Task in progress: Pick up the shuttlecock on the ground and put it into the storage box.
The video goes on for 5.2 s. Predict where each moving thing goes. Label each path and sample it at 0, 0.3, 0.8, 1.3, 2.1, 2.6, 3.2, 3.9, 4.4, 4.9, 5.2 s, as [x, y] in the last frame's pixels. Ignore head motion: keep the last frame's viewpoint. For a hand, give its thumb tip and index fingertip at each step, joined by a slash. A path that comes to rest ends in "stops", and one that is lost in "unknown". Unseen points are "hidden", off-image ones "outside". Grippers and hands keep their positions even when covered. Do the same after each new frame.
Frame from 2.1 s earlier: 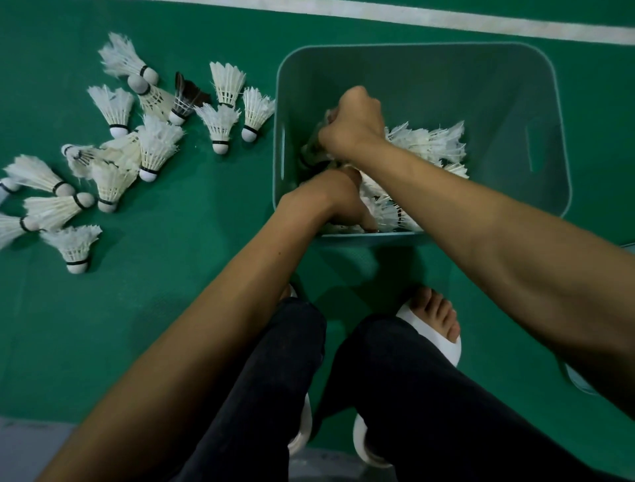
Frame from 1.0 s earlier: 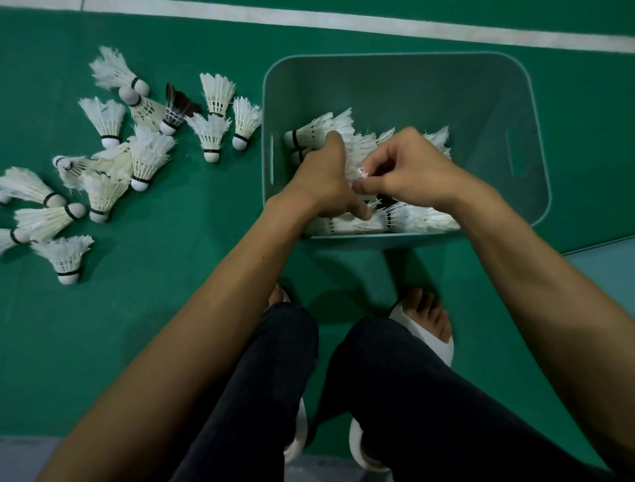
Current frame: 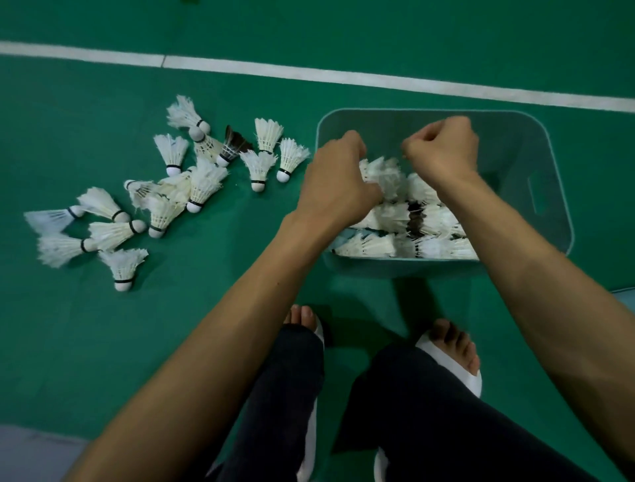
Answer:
white feather shuttlecock: [291, 159] [291, 159] [289, 163] [308, 95] [423, 187] [396, 184] [390, 176] hidden hidden hidden hidden
cream feather shuttlecock: [267, 136] [267, 136] [267, 136] [267, 136] [267, 136] [301, 154] [312, 138] [333, 110] [449, 162] [419, 168] [413, 165]
frayed white shuttlecock: [258, 169] [258, 169] [254, 157] [253, 112] [255, 131] [287, 152] [306, 142] [277, 87] [387, 147] [408, 164] [448, 163]
left hand: [376, 185]/[362, 157] [277, 173]/[264, 158] [277, 179]/[275, 159] [277, 155]/[271, 126] [278, 177]/[279, 137] [307, 163]/[303, 164] [312, 160]/[314, 164] [334, 127]/[315, 128] [379, 179]/[399, 179] [379, 193]/[405, 194] [412, 178]/[411, 174]
right hand: [412, 148]/[409, 154] [317, 83]/[309, 95] [286, 147]/[285, 151] [307, 62]/[315, 59] [447, 165]/[444, 179] [413, 156]/[401, 165] [400, 165]/[387, 158] [387, 123]/[397, 90] [468, 162]/[475, 171] [456, 140]/[455, 161] [455, 157]/[455, 174]

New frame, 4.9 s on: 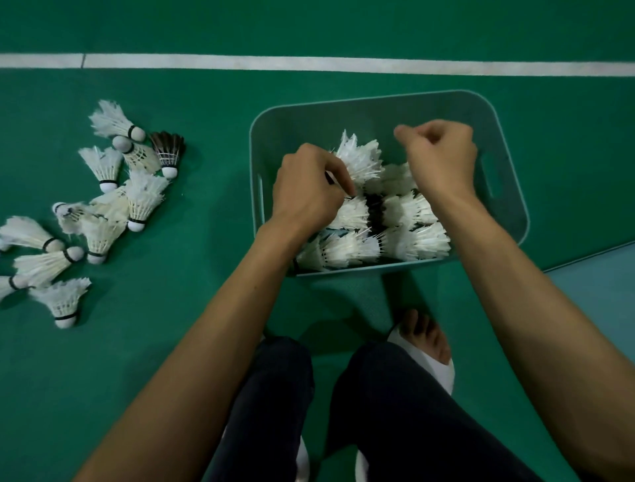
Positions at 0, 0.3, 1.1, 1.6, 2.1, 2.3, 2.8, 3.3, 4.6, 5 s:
frayed white shuttlecock: [352, 159] [393, 153] [379, 163] [383, 162] hidden hidden hidden hidden hidden hidden
white feather shuttlecock: [143, 198] [143, 198] [143, 198] [143, 198] [143, 198] [143, 198] [133, 207] [150, 203] [383, 165] [383, 165]
cream feather shuttlecock: [100, 238] [100, 238] [100, 238] [100, 238] [100, 238] [100, 238] [100, 238] [120, 229] [390, 193] [442, 153]
frayed white shuttlecock: [62, 301] [62, 301] [62, 301] [62, 301] [62, 301] [43, 286] [108, 266] [122, 238] [361, 234] [330, 211]
left hand: [326, 193]/[353, 192] [357, 175]/[354, 170] [322, 203]/[300, 148] [305, 189]/[295, 131] [139, 231]/[129, 218] [81, 296]/[38, 283] [97, 275]/[64, 256] [129, 243]/[102, 234] [410, 230]/[400, 197] [370, 210]/[344, 188]
right hand: [400, 128]/[401, 151] [400, 147]/[403, 164] [392, 158]/[387, 154] [416, 128]/[412, 145] [127, 163]/[159, 181] [126, 251]/[146, 245] [130, 212]/[124, 210] [144, 179]/[133, 181] [416, 178]/[411, 167] [475, 139]/[465, 124]

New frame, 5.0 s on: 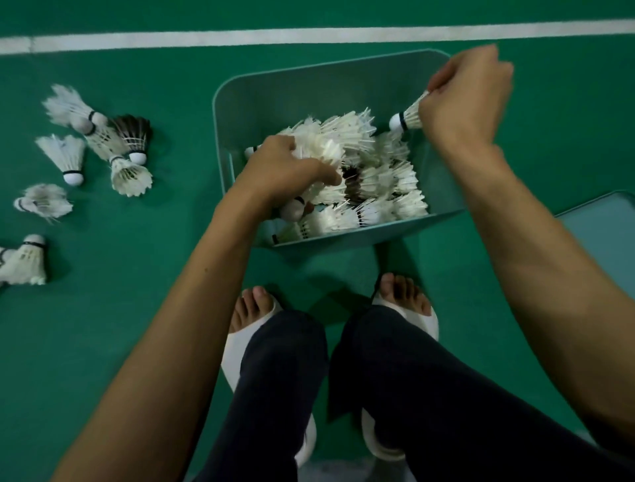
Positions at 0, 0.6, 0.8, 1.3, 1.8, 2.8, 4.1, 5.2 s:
cream feather shuttlecock: [412, 115] [368, 126] [373, 127] hidden hidden hidden hidden hidden
frayed white shuttlecock: [306, 184] [322, 190] [328, 188] [329, 177] [323, 198] [312, 200] [288, 172] [317, 185]
left hand: [343, 177]/[316, 158] [355, 188]/[324, 162] [370, 186]/[343, 185] [359, 151]/[355, 157] [345, 193]/[319, 186] [350, 189]/[319, 173] [317, 212]/[272, 162] [338, 222]/[282, 161]
right hand: [443, 97]/[433, 83] [390, 122]/[382, 116] [421, 114]/[389, 110] [375, 152]/[379, 145] [421, 112]/[418, 111] [348, 177]/[330, 164] [292, 167]/[296, 167] [314, 165]/[321, 174]

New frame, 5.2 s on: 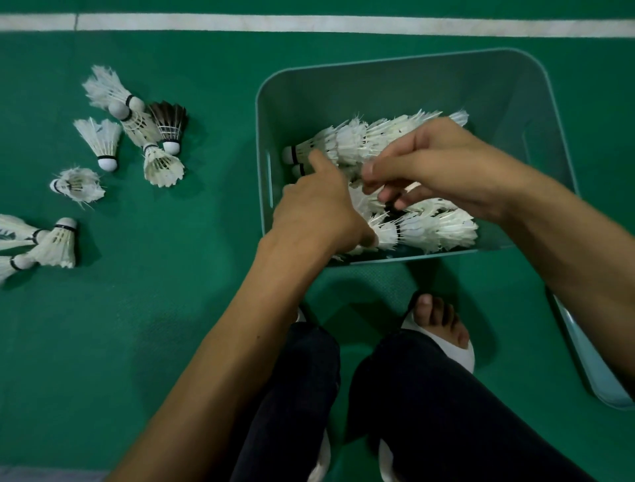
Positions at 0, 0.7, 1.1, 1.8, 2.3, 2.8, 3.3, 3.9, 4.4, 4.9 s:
black feather shuttlecock: [169, 125] [169, 125] [169, 125] [169, 125] [169, 125] [169, 125] [169, 125] [155, 128] [180, 77] outside
cream feather shuttlecock: [138, 125] [138, 125] [138, 125] [138, 125] [138, 125] [138, 125] [138, 125] [138, 125] [140, 120] [157, 122]
cream feather shuttlecock: [162, 166] [162, 166] [162, 166] [162, 166] [162, 166] [162, 166] [162, 166] [162, 165] [167, 124] [152, 94]
frayed white shuttlecock: [361, 199] [366, 195] [377, 177] [339, 178] [341, 180] [350, 185] hidden hidden hidden hidden
left hand: [380, 241]/[324, 167] [411, 233]/[353, 158] [366, 228]/[324, 179] [349, 225]/[319, 181] [346, 224]/[330, 173] [347, 222]/[325, 176] [236, 152]/[231, 150] [154, 200]/[154, 150] [177, 135]/[156, 135] [173, 104]/[149, 135]
right hand: [361, 177]/[367, 187] [373, 214]/[383, 219] [396, 181]/[403, 177] [341, 186]/[344, 184] [347, 182]/[346, 181] [372, 161]/[376, 173] [217, 95]/[217, 91] [146, 117]/[156, 122] [172, 43]/[175, 46] outside

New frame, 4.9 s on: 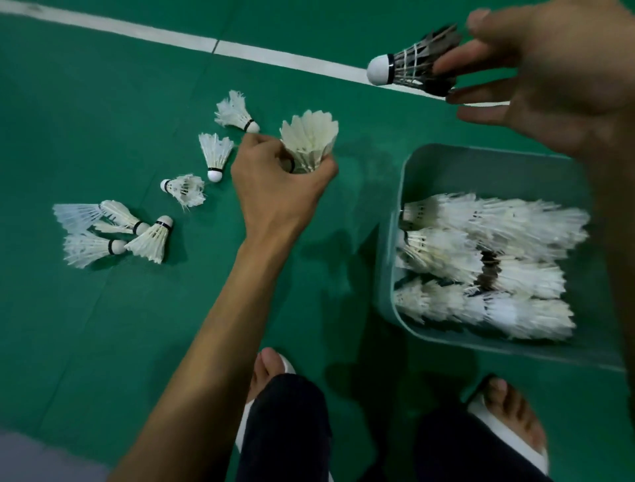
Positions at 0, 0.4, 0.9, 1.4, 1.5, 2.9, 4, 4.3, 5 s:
black feather shuttlecock: [417, 65] [591, 232] [493, 263] hidden hidden [471, 254] stops
cream feather shuttlecock: [291, 159] [464, 186] [454, 219] [471, 229] [479, 233] [484, 280] [498, 260] [522, 270] hidden
cream feather shuttlecock: [309, 141] [504, 158] [463, 205] [497, 222] [501, 230] [491, 257] [491, 257] [491, 257] hidden
left hand: [328, 155]/[298, 177] [555, 192]/[495, 203] [500, 235]/[472, 259] [523, 239]/[499, 256] [527, 247]/[517, 256] [489, 305]/[468, 291] [465, 286]/[442, 241] [478, 271]/[465, 232] [104, 304]/[73, 290]
right hand: [464, 19]/[444, 51] outside/[604, 239] [498, 209]/[482, 232] [575, 253]/[564, 227] [572, 285]/[546, 237] [538, 237]/[541, 265] [510, 254]/[514, 261] [561, 237]/[559, 259] [200, 283]/[185, 276]

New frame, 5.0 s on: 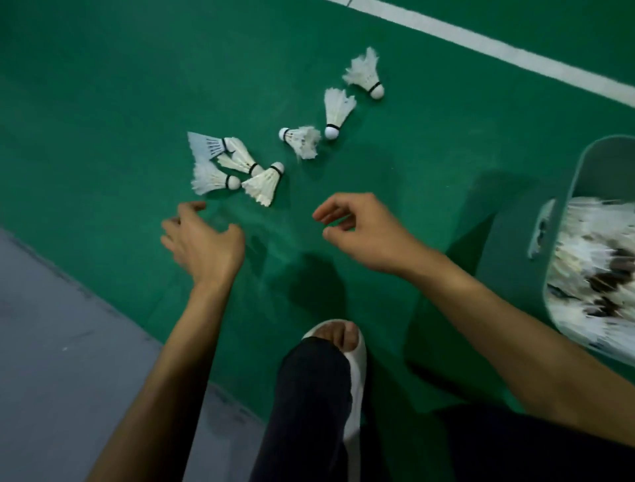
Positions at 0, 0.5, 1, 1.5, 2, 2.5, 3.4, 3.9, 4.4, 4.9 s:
cream feather shuttlecock: [264, 185] [271, 171] [288, 175] [344, 176] [598, 100] outside outside outside hidden hidden
worn white shuttlecock: [239, 158] [239, 150] [264, 148] [313, 184] [545, 130] outside outside outside outside outside
frayed white shuttlecock: [212, 179] [221, 165] [255, 162] [306, 206] [469, 156] [601, 324] [583, 322] [596, 303] outside outside
left hand: [231, 229]/[205, 210] [254, 154]/[217, 155] [273, 162]/[241, 142] [317, 184]/[302, 189] [554, 140]/[515, 152] outside outside outside outside outside
right hand: [325, 230]/[313, 221] [280, 211]/[250, 175] [293, 200]/[294, 183] [335, 180]/[356, 172] outside outside outside outside outside outside

